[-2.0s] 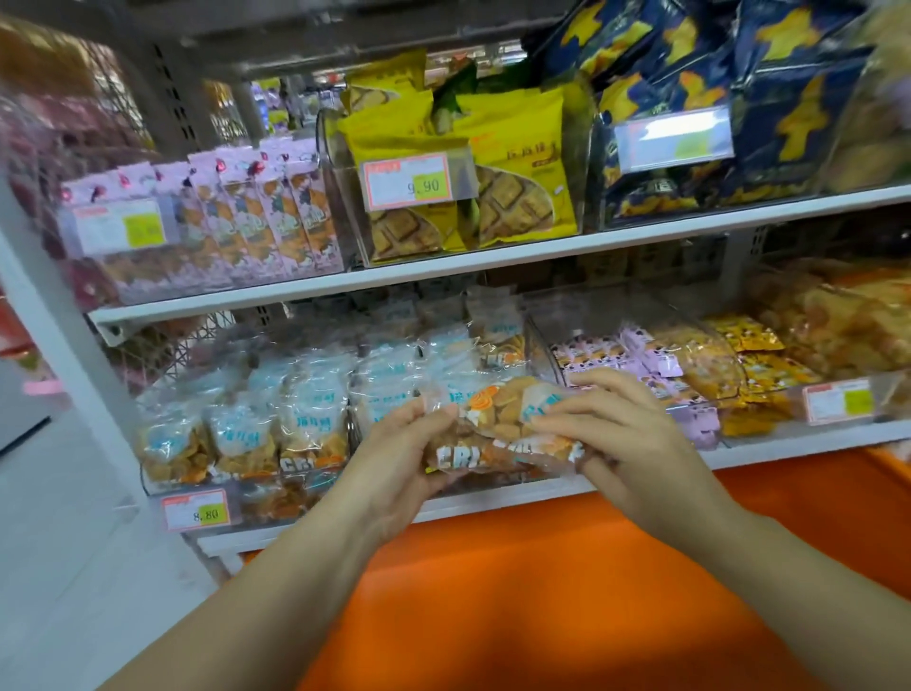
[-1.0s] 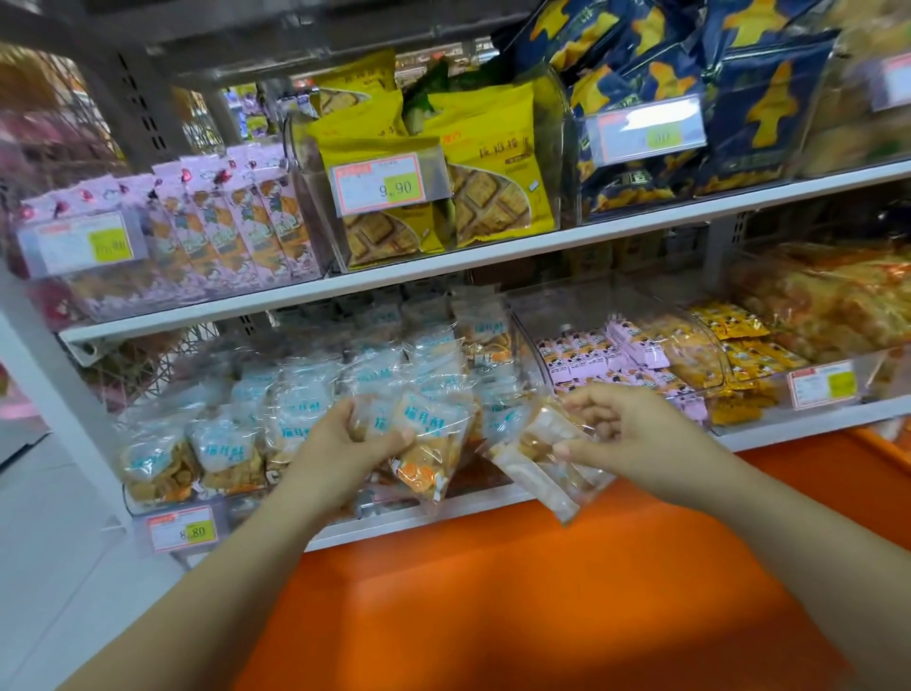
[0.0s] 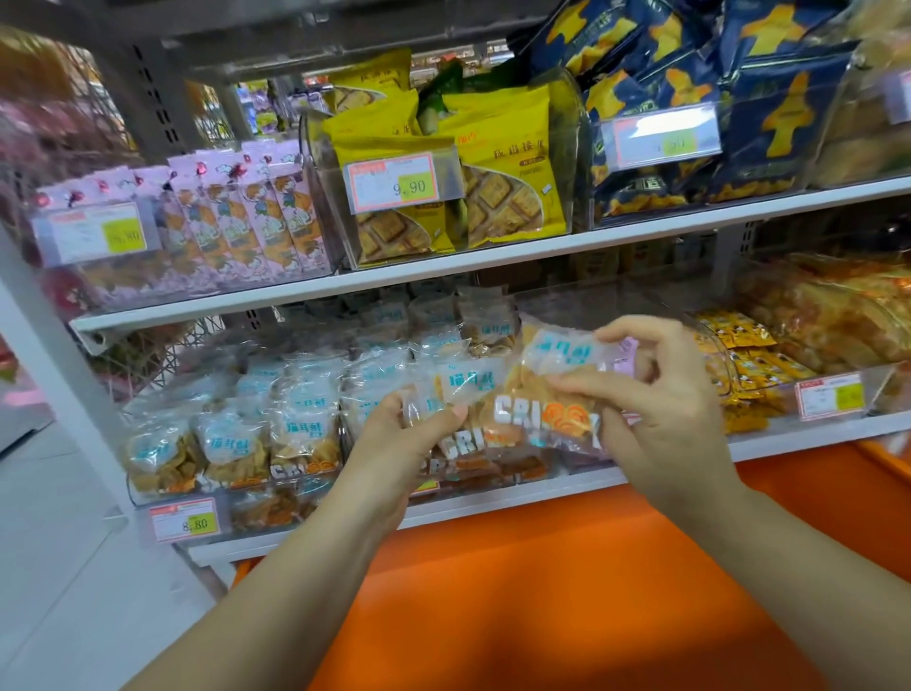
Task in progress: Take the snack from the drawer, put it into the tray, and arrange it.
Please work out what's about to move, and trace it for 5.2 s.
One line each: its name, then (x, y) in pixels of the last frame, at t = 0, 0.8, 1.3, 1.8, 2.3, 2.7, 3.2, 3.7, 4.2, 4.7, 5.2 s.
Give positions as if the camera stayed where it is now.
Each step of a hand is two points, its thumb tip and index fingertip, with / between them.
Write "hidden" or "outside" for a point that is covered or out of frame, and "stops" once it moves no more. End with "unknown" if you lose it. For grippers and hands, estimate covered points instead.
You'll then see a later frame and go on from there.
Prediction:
clear snack packet with teal label: (558, 388) (543, 468) (543, 377) (486, 337) (482, 322) (492, 313) (491, 347) (486, 353) (492, 359) (498, 387) (503, 390)
clear snack packet with teal label: (463, 406) (492, 438) (501, 368) (476, 324) (474, 311) hidden hidden hidden hidden hidden hidden
left hand: (487, 398)/(440, 382) (511, 432)/(506, 400) (546, 410)/(486, 302) (457, 413)/(452, 380) (493, 388)/(486, 380) (495, 344)/(504, 321) (445, 384)/(438, 356) (383, 426)/(380, 411) (461, 387)/(460, 347) (444, 424)/(457, 393) (440, 416)/(448, 385)
right hand: (594, 375)/(554, 369) (533, 475)/(525, 399) (533, 404)/(559, 333) (486, 351)/(502, 302) (483, 339)/(504, 315) (495, 326)/(498, 308) (496, 373)/(476, 308) (490, 369)/(477, 317) (501, 370)/(486, 322) (507, 378)/(489, 341) (543, 406)/(500, 359)

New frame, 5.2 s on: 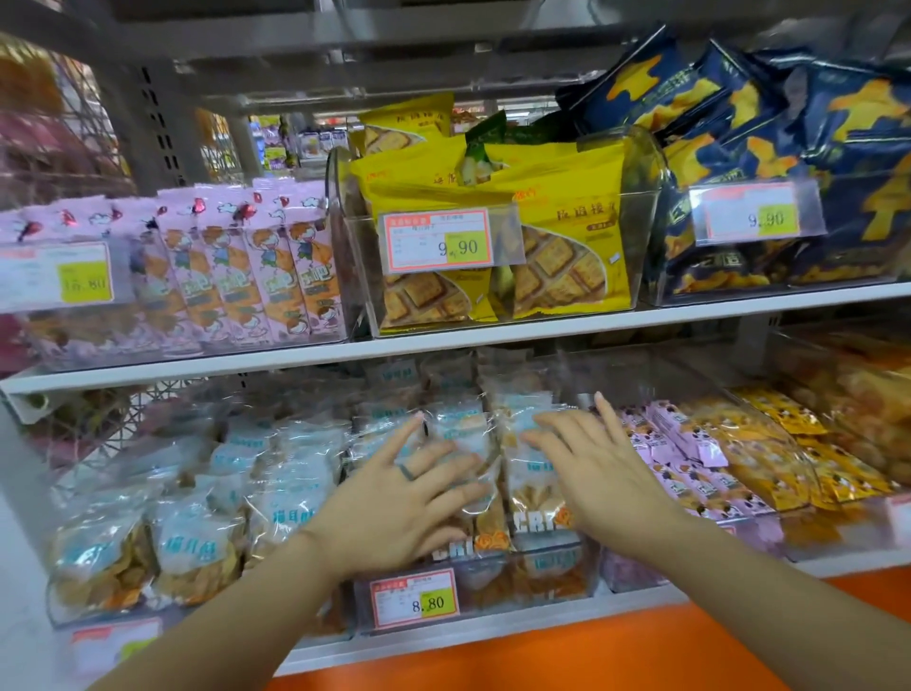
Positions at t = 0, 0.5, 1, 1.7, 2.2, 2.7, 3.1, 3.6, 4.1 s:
clear snack packet with teal label: (541, 489) (534, 502) (546, 500) (537, 507) (536, 504) (538, 506) (536, 509) (537, 504) (553, 491)
left hand: (464, 521)/(472, 477) (462, 509)/(453, 462) (464, 500)/(452, 464) (468, 500)/(452, 463) (466, 503)/(452, 464) (456, 488)/(455, 457) (458, 531)/(463, 495) (449, 502)/(473, 453) (385, 556)/(395, 494)
right hand: (584, 508)/(534, 445) (502, 475)/(492, 420) (496, 405)/(498, 400) (497, 491)/(492, 421) (510, 507)/(515, 408) (537, 519)/(538, 454) (538, 518)/(509, 437) (538, 497)/(514, 428) (458, 519)/(425, 460)

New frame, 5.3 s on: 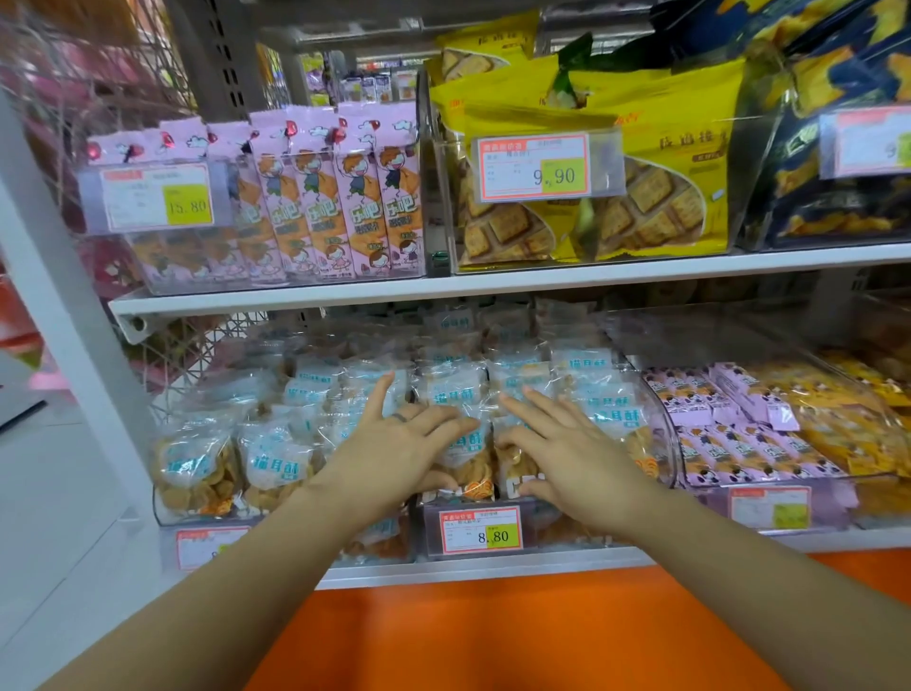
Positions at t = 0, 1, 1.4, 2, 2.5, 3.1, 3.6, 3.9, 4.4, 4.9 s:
left hand: (450, 498)/(464, 426) (427, 521)/(453, 453) (437, 444)/(462, 411) (591, 384)/(568, 340) (586, 351)/(586, 325) (559, 350)/(565, 327) (566, 352)/(574, 342) (569, 345)/(566, 348) (548, 334)/(552, 343) (545, 322)/(548, 333)
right hand: (512, 480)/(487, 431) (446, 396)/(449, 399) (495, 413)/(490, 378) (593, 407)/(586, 350) (606, 355)/(596, 354) (600, 352)/(584, 340) (598, 348)/(580, 348) (605, 353)/(583, 355) (604, 349)/(580, 339) (595, 354)/(578, 365)

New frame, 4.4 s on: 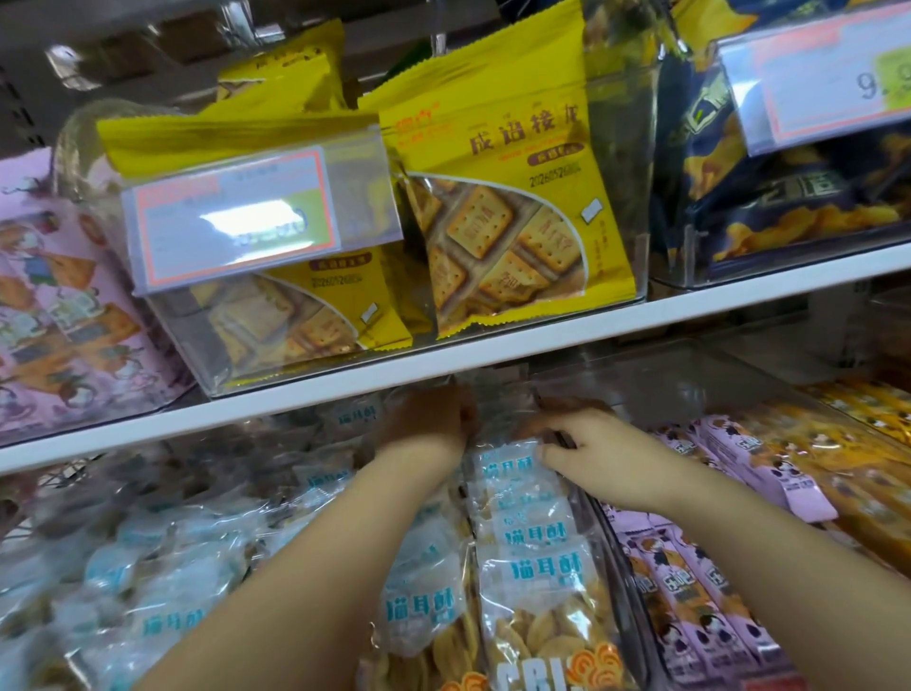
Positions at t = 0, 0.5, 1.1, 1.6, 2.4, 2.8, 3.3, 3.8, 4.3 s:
left hand: (468, 418)/(473, 430) (462, 403)/(468, 416) (498, 420)/(497, 378) (404, 411)/(419, 407) (391, 485)/(407, 452) (391, 486)/(409, 454) (386, 488)/(408, 457) (380, 485)/(400, 438) (395, 458)/(397, 453)
right hand: (534, 435)/(505, 423) (525, 444)/(509, 457) (505, 457)/(485, 428) (501, 457)/(487, 429) (415, 418)/(404, 420) (430, 409)/(416, 404) (427, 418)/(401, 399) (438, 420)/(454, 433) (430, 489)/(418, 492)

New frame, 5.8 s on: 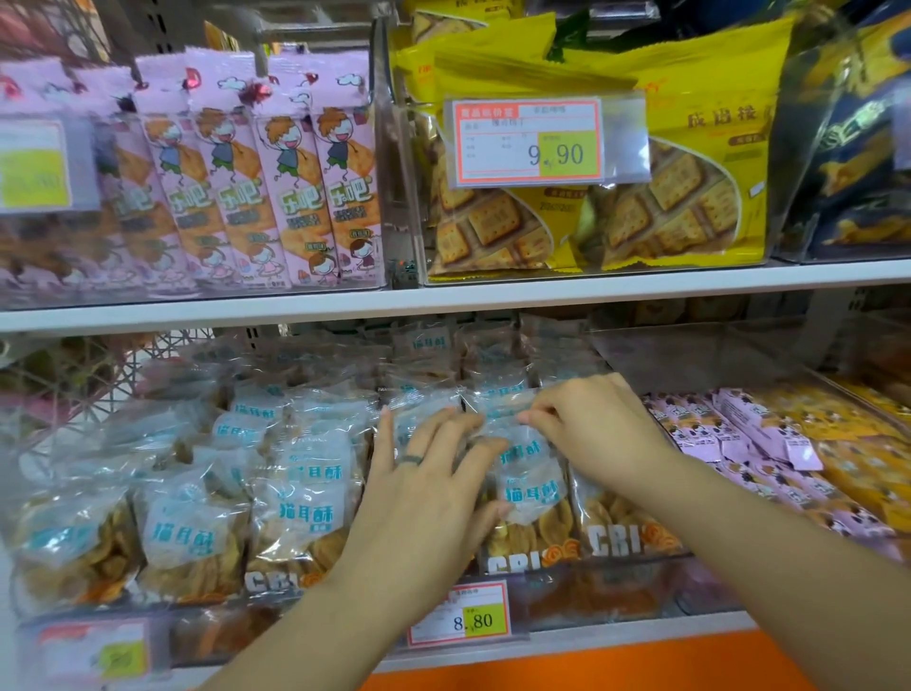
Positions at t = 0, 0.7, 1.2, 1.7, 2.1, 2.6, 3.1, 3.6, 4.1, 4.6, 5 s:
left hand: (514, 511)/(499, 450) (567, 521)/(570, 430) (525, 508)/(506, 411) (443, 505)/(412, 376) (440, 509)/(418, 388) (439, 517)/(435, 417) (440, 521)/(434, 413) (443, 529)/(434, 411) (455, 476)/(415, 371) (458, 482)/(421, 388) (458, 482)/(422, 390)
right hand: (512, 402)/(544, 436) (628, 591)/(606, 478) (557, 505)/(528, 429) (420, 389)/(427, 372) (434, 393)/(416, 391) (425, 390)/(430, 384) (428, 402)/(431, 391) (430, 414)/(431, 423) (429, 396)/(399, 385) (428, 380)/(407, 349) (438, 386)/(426, 392)

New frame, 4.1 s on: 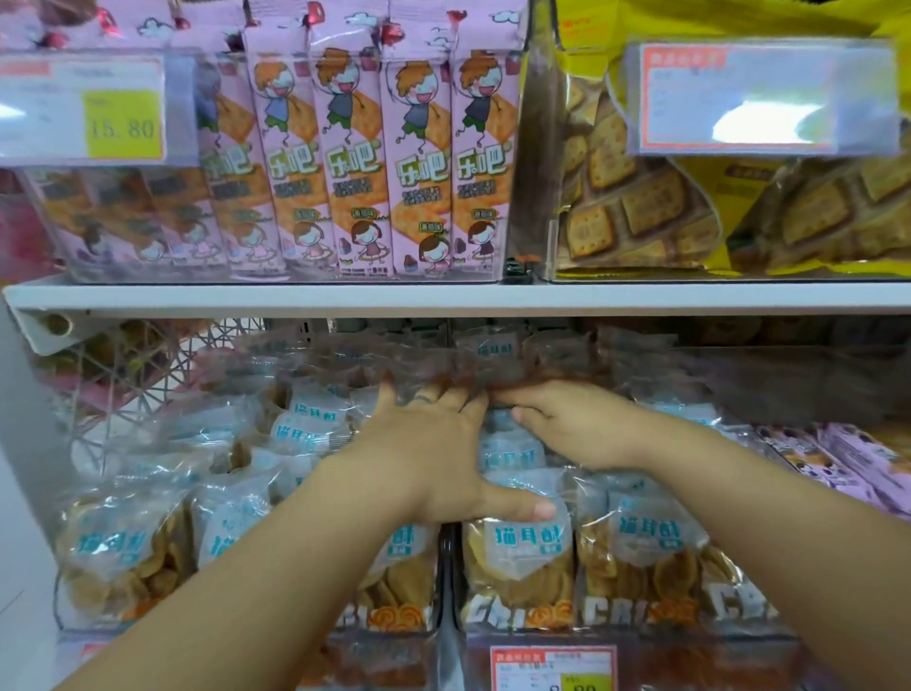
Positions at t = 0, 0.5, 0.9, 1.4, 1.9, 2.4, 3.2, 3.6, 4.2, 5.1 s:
left hand: (549, 507)/(492, 379) (550, 513)/(495, 398) stops
right hand: (507, 408)/(470, 394) (500, 389)/(476, 354) (513, 397)/(494, 402) (491, 367)/(486, 362) (495, 350)/(482, 340) (497, 371)/(504, 383) (492, 361)/(500, 365) (497, 339)/(496, 342) (497, 328)/(494, 325) (498, 370)/(491, 364)

